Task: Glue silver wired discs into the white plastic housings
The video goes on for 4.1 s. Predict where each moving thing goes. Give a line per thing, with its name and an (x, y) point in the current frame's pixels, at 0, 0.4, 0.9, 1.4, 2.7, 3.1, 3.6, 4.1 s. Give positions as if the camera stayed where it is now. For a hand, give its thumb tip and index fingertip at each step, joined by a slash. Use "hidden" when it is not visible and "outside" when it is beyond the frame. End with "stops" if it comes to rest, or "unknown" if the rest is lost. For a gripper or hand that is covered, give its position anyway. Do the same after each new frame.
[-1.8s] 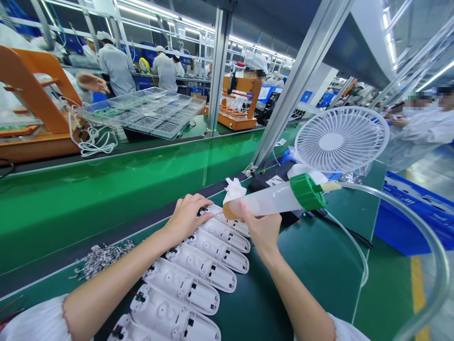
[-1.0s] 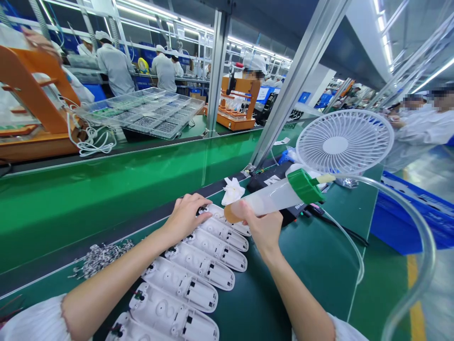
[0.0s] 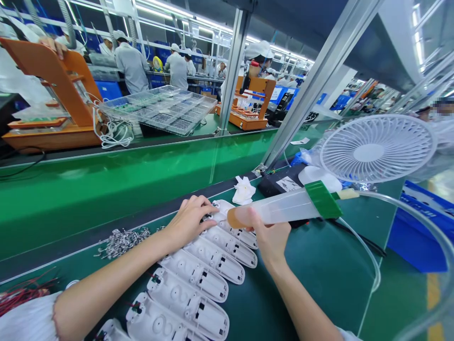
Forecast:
translucent glue syringe with green cap: (282, 208) (280, 207) (283, 206) (283, 207) (283, 219) (280, 218) (284, 217) (289, 217)
left hand: (214, 222)/(220, 211) (214, 222)/(219, 211) (213, 221)/(220, 211) (214, 221)/(220, 212) (209, 235)/(216, 224) stops
right hand: (249, 207)/(252, 215) (247, 207)/(250, 216) (249, 206)/(253, 215) (249, 207)/(252, 215) (244, 221)/(251, 227) (243, 221)/(248, 228) (245, 221)/(250, 231) (250, 218)/(255, 229)

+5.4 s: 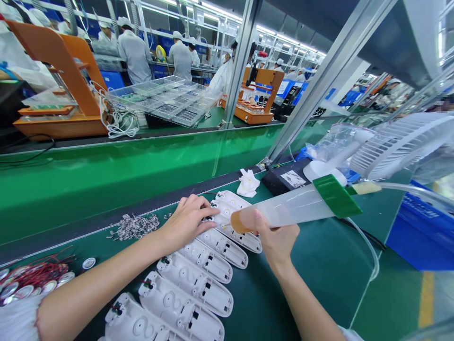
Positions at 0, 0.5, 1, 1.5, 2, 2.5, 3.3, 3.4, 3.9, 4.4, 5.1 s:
translucent glue syringe with green cap: (293, 208) (287, 207) (286, 207) (290, 206) (287, 207) (292, 207) hidden hidden hidden hidden (293, 229)
left hand: (214, 223)/(220, 213) (213, 223)/(220, 213) (214, 223)/(221, 213) (214, 223)/(220, 213) (213, 223)/(220, 212) (212, 223)/(220, 212) (200, 230)/(200, 215) (193, 233)/(192, 222) unknown

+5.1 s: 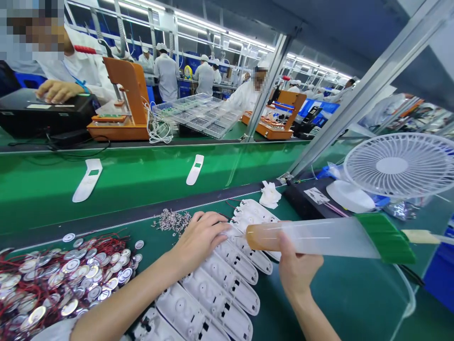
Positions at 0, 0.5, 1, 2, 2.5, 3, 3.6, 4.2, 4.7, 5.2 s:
translucent glue syringe with green cap: (325, 237) (313, 235) (308, 232) (312, 231) (313, 229) (305, 234) (295, 242) (299, 242) (301, 241) (322, 245)
left hand: (225, 234)/(231, 228) (226, 235)/(227, 240) (227, 235)/(227, 240) (227, 235)/(227, 240) (227, 236)/(228, 239) (211, 240)/(218, 232) (212, 243)/(217, 232) (213, 242)/(217, 233) (212, 244)/(217, 233) (211, 242)/(217, 229)
right hand: (278, 228)/(282, 226) (268, 227)/(273, 225) (266, 226)/(270, 228) (266, 223)/(275, 231) (273, 225)/(284, 232) unknown

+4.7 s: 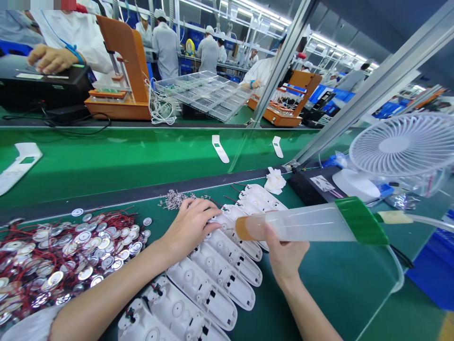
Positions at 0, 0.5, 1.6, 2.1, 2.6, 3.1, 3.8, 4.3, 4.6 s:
translucent glue syringe with green cap: (309, 224) (331, 227) (312, 245) (318, 246) (316, 243) (319, 251) (323, 266) (317, 280) (309, 285)
left hand: (218, 224)/(223, 215) (216, 222)/(223, 211) (213, 241)/(219, 228) (213, 240)/(219, 228) (213, 240)/(219, 229) (213, 239)/(219, 228) (200, 269)/(207, 244) (198, 264)/(208, 246) (199, 263)/(209, 245)
right hand: (265, 220)/(271, 223) (293, 219)/(292, 218) (256, 241)/(261, 231) (261, 237)/(264, 235) (262, 236)/(267, 233) unknown

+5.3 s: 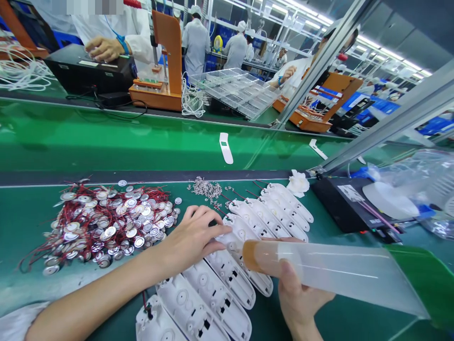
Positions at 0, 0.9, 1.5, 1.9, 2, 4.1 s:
translucent glue syringe with green cap: (343, 271) (345, 266) (376, 284) (331, 296) (329, 295) (330, 292)
left hand: (223, 246)/(233, 231) (223, 244)/(233, 230) (217, 249)/(227, 225) (205, 249)/(218, 236) (205, 250)/(219, 238) (207, 251)/(217, 240)
right hand: (280, 251)/(280, 239) (284, 249)/(287, 239) (343, 268)/(321, 247) (277, 279)/(279, 252) (273, 277)/(279, 251) (272, 272)/(270, 252)

